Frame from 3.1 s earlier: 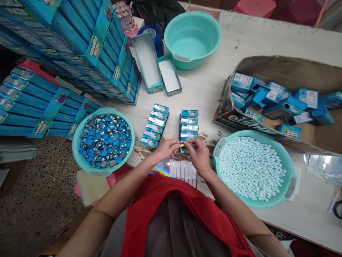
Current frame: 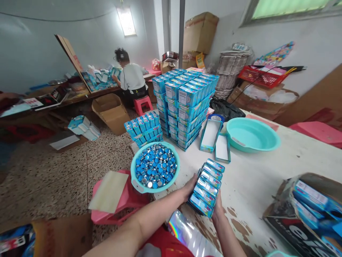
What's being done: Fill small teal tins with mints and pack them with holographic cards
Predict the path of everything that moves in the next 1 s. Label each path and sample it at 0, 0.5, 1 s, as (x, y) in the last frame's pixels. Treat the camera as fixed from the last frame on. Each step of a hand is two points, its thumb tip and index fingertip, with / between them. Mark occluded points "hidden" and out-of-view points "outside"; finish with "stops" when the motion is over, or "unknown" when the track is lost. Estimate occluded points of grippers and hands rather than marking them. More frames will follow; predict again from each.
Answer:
left hand: (198, 173)/(208, 182) (192, 185)/(198, 192) (140, 174)/(140, 175)

